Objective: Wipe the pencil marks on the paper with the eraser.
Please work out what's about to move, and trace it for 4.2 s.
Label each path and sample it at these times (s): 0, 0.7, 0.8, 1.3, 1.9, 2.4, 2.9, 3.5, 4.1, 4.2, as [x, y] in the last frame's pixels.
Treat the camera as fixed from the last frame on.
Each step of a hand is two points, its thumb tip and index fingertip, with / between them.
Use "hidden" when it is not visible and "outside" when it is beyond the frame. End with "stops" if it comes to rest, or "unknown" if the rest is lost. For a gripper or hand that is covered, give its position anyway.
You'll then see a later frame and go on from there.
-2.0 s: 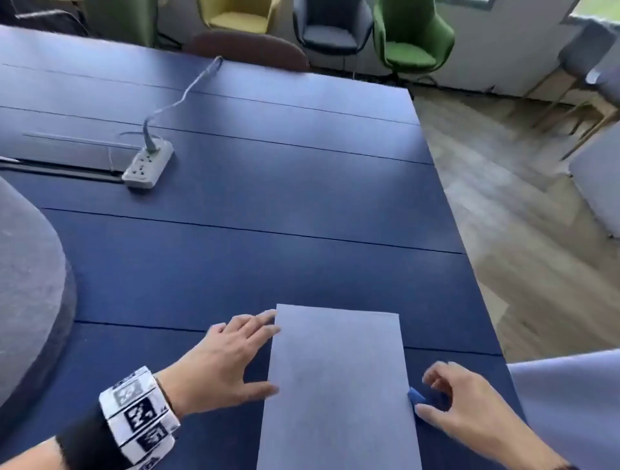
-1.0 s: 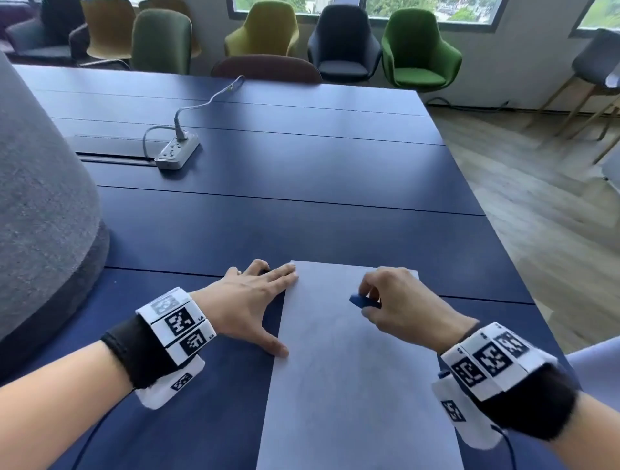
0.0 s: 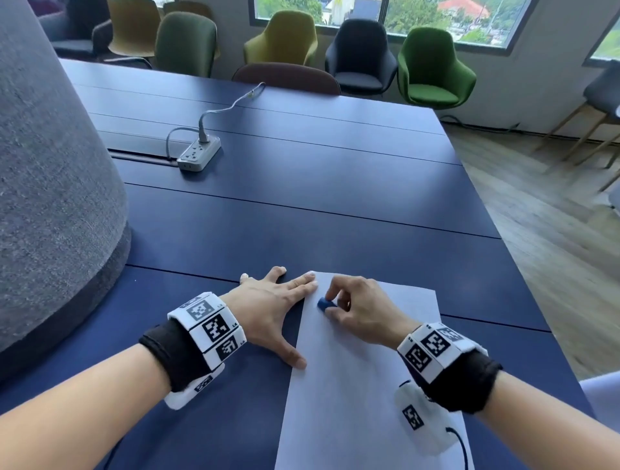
small blue eraser: [325, 304] [318, 312] [327, 296] [320, 307] [328, 303] [337, 293] [333, 302] [319, 322] [320, 327] [318, 350]
right hand: [325, 305]/[330, 304] [321, 313]/[320, 311] [329, 296]/[330, 293] [323, 307]/[327, 308] [331, 303]/[333, 304] [339, 293]/[342, 291] [333, 301]/[339, 300] [325, 320]/[324, 320] [325, 325]/[325, 325] [323, 346]/[320, 348]

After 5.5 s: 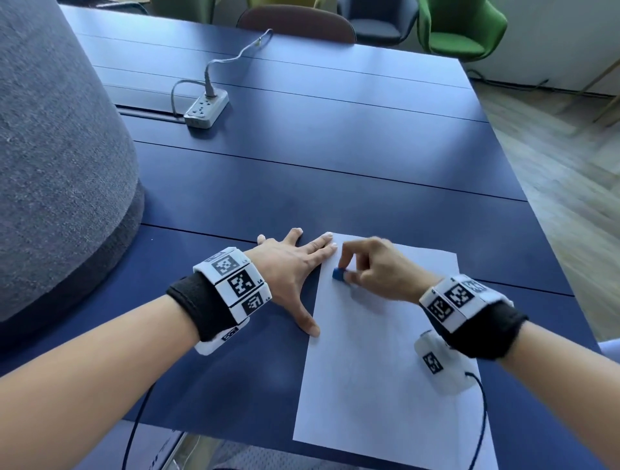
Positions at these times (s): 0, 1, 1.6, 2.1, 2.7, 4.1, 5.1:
small blue eraser: [339, 274] [354, 286] [350, 279] [337, 269] [339, 300] [336, 302] [327, 339]
right hand: [346, 275]/[345, 274] [359, 290]/[364, 293] [358, 280]/[350, 277] [346, 270]/[337, 267] [347, 298]/[337, 295] [345, 298]/[333, 295] [338, 335]/[324, 337]

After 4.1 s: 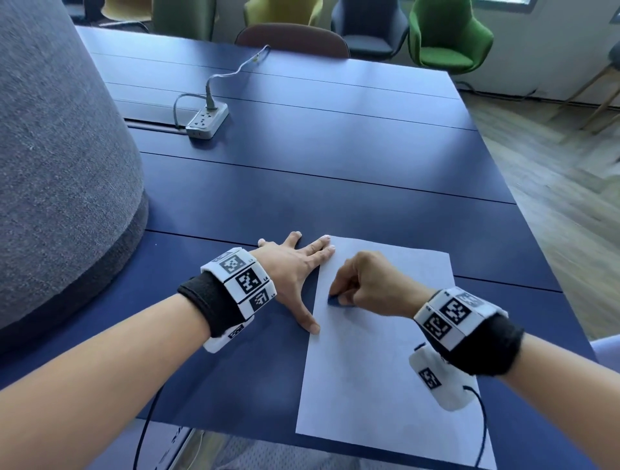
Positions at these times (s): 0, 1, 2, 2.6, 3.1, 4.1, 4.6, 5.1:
small blue eraser: [334, 300] [326, 336] [333, 366] [344, 330] [338, 350] [336, 325] [331, 304] [343, 306]
left hand: [316, 335]/[332, 248] [315, 334]/[333, 247] [316, 335]/[333, 246] [315, 336]/[331, 247] [306, 386]/[333, 282] [308, 389]/[332, 275] [307, 389]/[330, 273] [304, 394]/[328, 279]
right hand: [343, 297]/[332, 294] [337, 332]/[324, 334] [348, 358]/[327, 363] [358, 328]/[340, 328] [355, 347]/[335, 349] [351, 322]/[335, 324] [346, 300]/[332, 301] [357, 305]/[341, 303]

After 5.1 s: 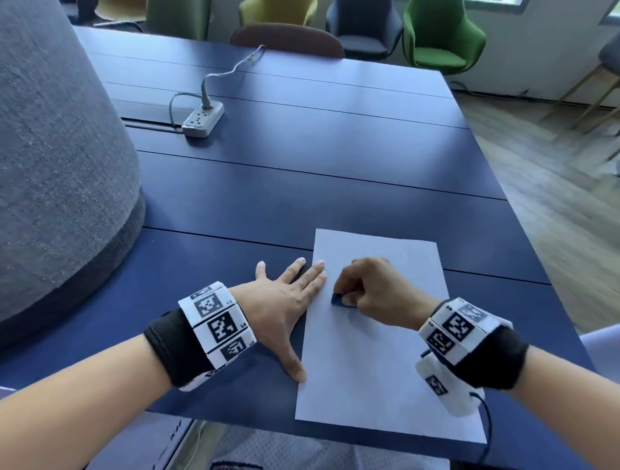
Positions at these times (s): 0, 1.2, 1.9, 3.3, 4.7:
small blue eraser: [338, 299] [347, 280] [338, 302] [342, 386] [335, 303]
left hand: [301, 385]/[323, 273] [317, 369]/[327, 268] stops
right hand: [352, 298]/[337, 296] [358, 280]/[348, 278] [351, 302]/[338, 302] [365, 375]/[339, 386] [346, 297]/[335, 297]

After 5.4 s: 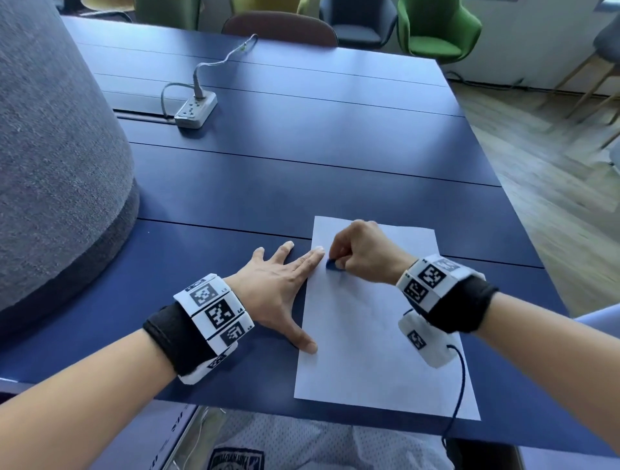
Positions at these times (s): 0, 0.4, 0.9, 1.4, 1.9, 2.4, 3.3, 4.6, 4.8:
small blue eraser: [331, 265] [334, 290] [332, 308] [334, 355] [336, 229] [341, 240] [336, 249] [333, 294] [335, 319]
left hand: [315, 351]/[322, 248] [314, 353]/[327, 257] [314, 353]/[327, 258] [315, 351]/[323, 255] [313, 353]/[321, 247] [338, 309]/[321, 268] [316, 311]/[328, 231] stops
right hand: [340, 263]/[331, 263] [347, 288]/[333, 288] [348, 303]/[332, 307] [354, 346]/[332, 352] [339, 226]/[338, 226] [349, 239]/[344, 236] [345, 247]/[337, 246] [347, 289]/[333, 291] [350, 316]/[334, 318]

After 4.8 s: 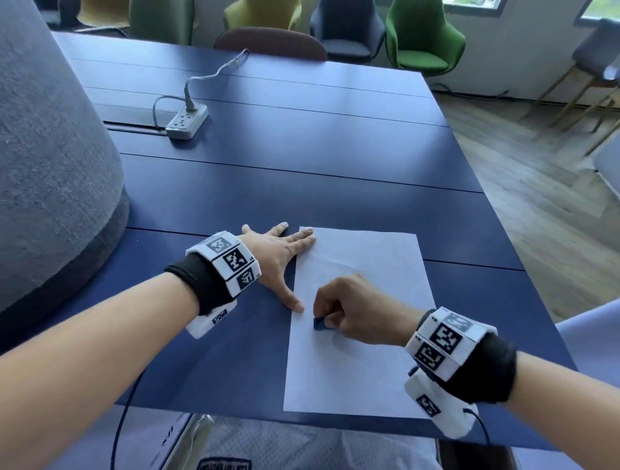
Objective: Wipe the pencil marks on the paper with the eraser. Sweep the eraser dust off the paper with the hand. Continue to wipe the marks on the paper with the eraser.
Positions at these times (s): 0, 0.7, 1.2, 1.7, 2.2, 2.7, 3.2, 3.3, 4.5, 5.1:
small blue eraser: [321, 323] [382, 363] [387, 370] [390, 375] [389, 373] [389, 374] [389, 373] [390, 372] [381, 254] [357, 241]
left hand: [301, 313]/[311, 237] [299, 302]/[291, 246] [334, 379]/[314, 335] [311, 353]/[278, 320] [367, 353]/[372, 297] [364, 319]/[355, 269] [357, 295]/[346, 249] [334, 277]/[314, 232] [324, 294]/[331, 235] [324, 298]/[334, 230]
right hand: [336, 319]/[319, 322] [386, 373]/[371, 368] [388, 380]/[378, 368] [398, 387]/[383, 376] [393, 385]/[381, 367] [392, 387]/[381, 373] [394, 383]/[382, 371] [396, 381]/[382, 369] [385, 257]/[385, 254] [358, 239]/[359, 241]

